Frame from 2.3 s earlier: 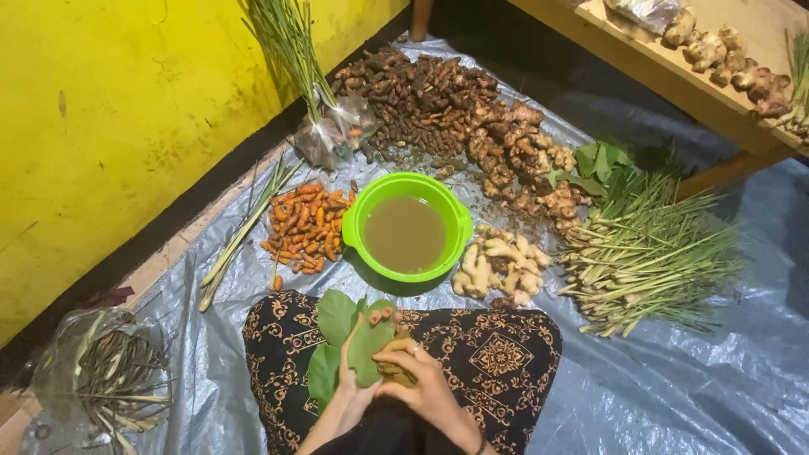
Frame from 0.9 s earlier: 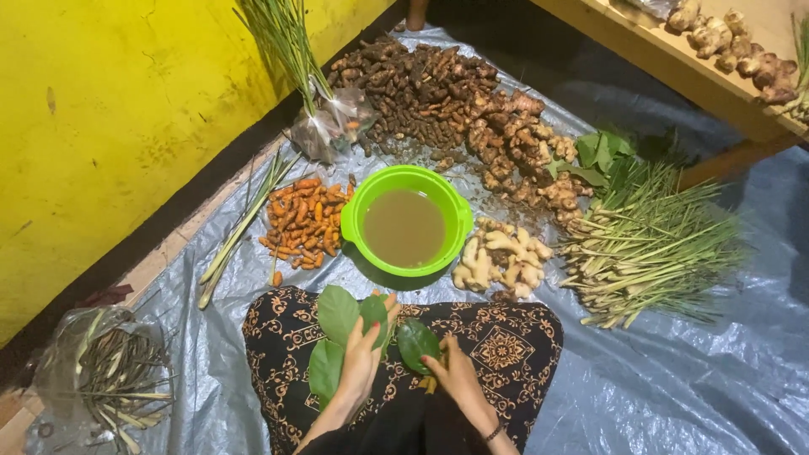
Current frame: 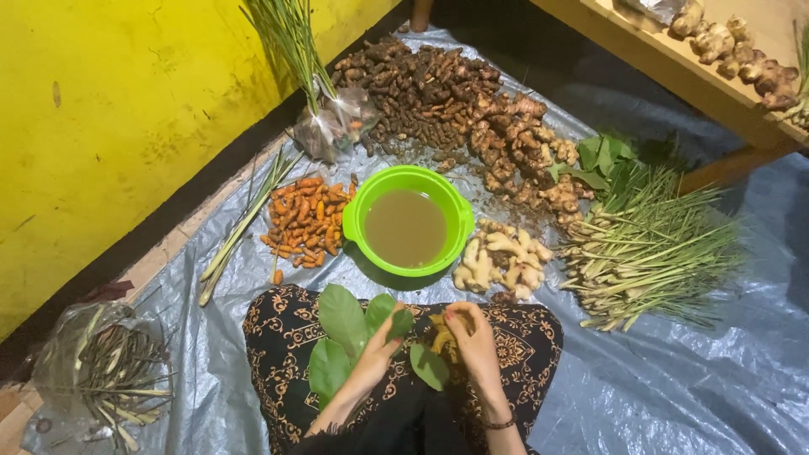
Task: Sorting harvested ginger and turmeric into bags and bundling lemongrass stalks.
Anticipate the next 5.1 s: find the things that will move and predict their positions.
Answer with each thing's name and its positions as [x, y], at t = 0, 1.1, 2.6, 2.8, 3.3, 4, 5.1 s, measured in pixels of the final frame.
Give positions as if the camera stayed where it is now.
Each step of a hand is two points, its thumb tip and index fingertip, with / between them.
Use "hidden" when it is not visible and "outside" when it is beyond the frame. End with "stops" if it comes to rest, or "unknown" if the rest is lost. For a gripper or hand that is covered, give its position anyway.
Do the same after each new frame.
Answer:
yellow-brown wiping cloth: [445, 343] [394, 361] [456, 374] [452, 368] [406, 359] [417, 330] hidden
small dark green leaf: [387, 317] [380, 314] [431, 343] [431, 343] hidden hidden hidden
pale green oval leaf: hidden hidden [383, 319] [376, 316] [383, 334] [407, 355] [426, 342]
left hand: [400, 340]/[400, 301] [361, 323]/[395, 304] [400, 349]/[376, 302] [368, 344]/[373, 311] [375, 332]/[374, 342] [402, 363]/[412, 340] [383, 330]/[405, 317]
right hand: [445, 316]/[444, 312] [392, 359]/[385, 358] [448, 345]/[456, 354] [449, 339]/[454, 345] [413, 335]/[406, 327] [422, 296]/[421, 292] [383, 325]/[372, 308]

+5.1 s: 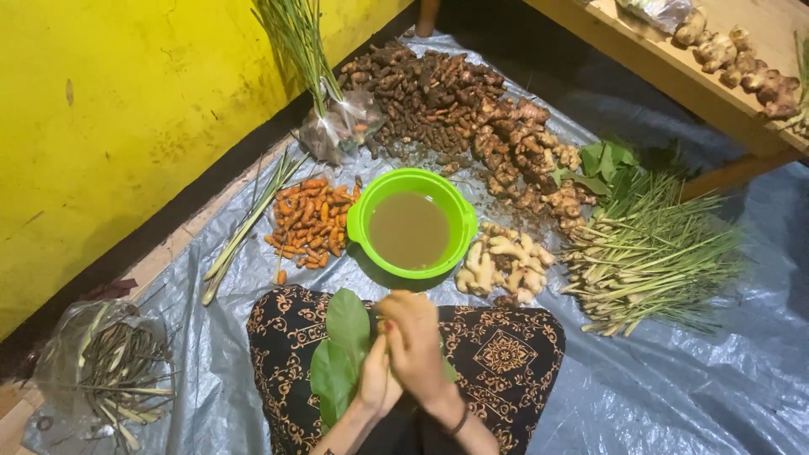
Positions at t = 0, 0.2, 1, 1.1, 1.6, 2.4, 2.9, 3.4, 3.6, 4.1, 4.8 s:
yellow-brown wiping cloth: hidden hidden [400, 380] [405, 380] [442, 373] [412, 354] [392, 342] [377, 355] [371, 350] [364, 340] [396, 367]
glossy green leaf: hidden [380, 306] [347, 322] [357, 329] [415, 348] hidden hidden [434, 342] stops
large broad green leaf: [329, 372] [329, 372] [327, 369] [327, 368] [326, 367] [344, 363] [383, 383] [378, 327] [378, 324] [363, 318] [333, 325]
left hand: [386, 332]/[407, 319] [363, 324]/[389, 300] [323, 309]/[343, 288] [334, 311]/[352, 286] [373, 341]/[356, 307] [340, 351]/[341, 331] [375, 332]/[399, 327] [363, 322]/[391, 337] [351, 319]/[389, 303] [346, 313]/[363, 289] [301, 299]/[314, 272]
right hand: [387, 326]/[376, 309] [370, 342]/[363, 314] [410, 372]/[405, 379] [406, 361]/[400, 353] [437, 362]/[439, 365] [415, 334]/[406, 326] [405, 323]/[398, 317] [378, 365]/[369, 335] [376, 358]/[367, 341] [370, 349]/[359, 336] [396, 342]/[380, 345]

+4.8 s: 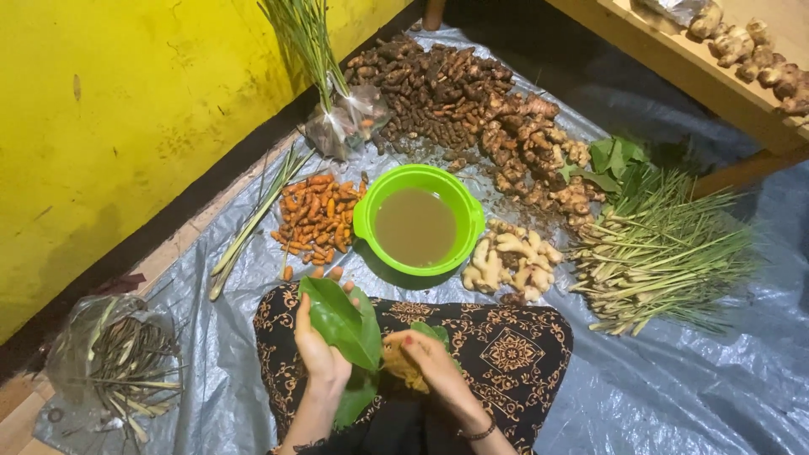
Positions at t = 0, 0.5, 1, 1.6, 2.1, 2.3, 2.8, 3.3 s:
yellow-brown wiping cloth: [402, 365] [401, 361] [401, 356] [426, 321] [444, 296] [451, 286] [471, 304] [444, 315]
large broad green leaf: [339, 324] [370, 298] [372, 299] [402, 318] [399, 325] [418, 330] [431, 355] [416, 356]
left hand: [307, 296]/[320, 270] [380, 312]/[353, 277] [376, 323]/[379, 299] [401, 351]/[401, 328] [403, 360]/[403, 328] [409, 366]/[418, 330] [448, 391]/[440, 331] [351, 385]/[339, 370]
right hand: [402, 340]/[386, 343] [393, 341]/[396, 335] [405, 334]/[394, 335] [404, 316]/[403, 313] [407, 305]/[403, 307] [446, 283]/[441, 284] [465, 295]/[463, 293] [437, 304]/[435, 302]

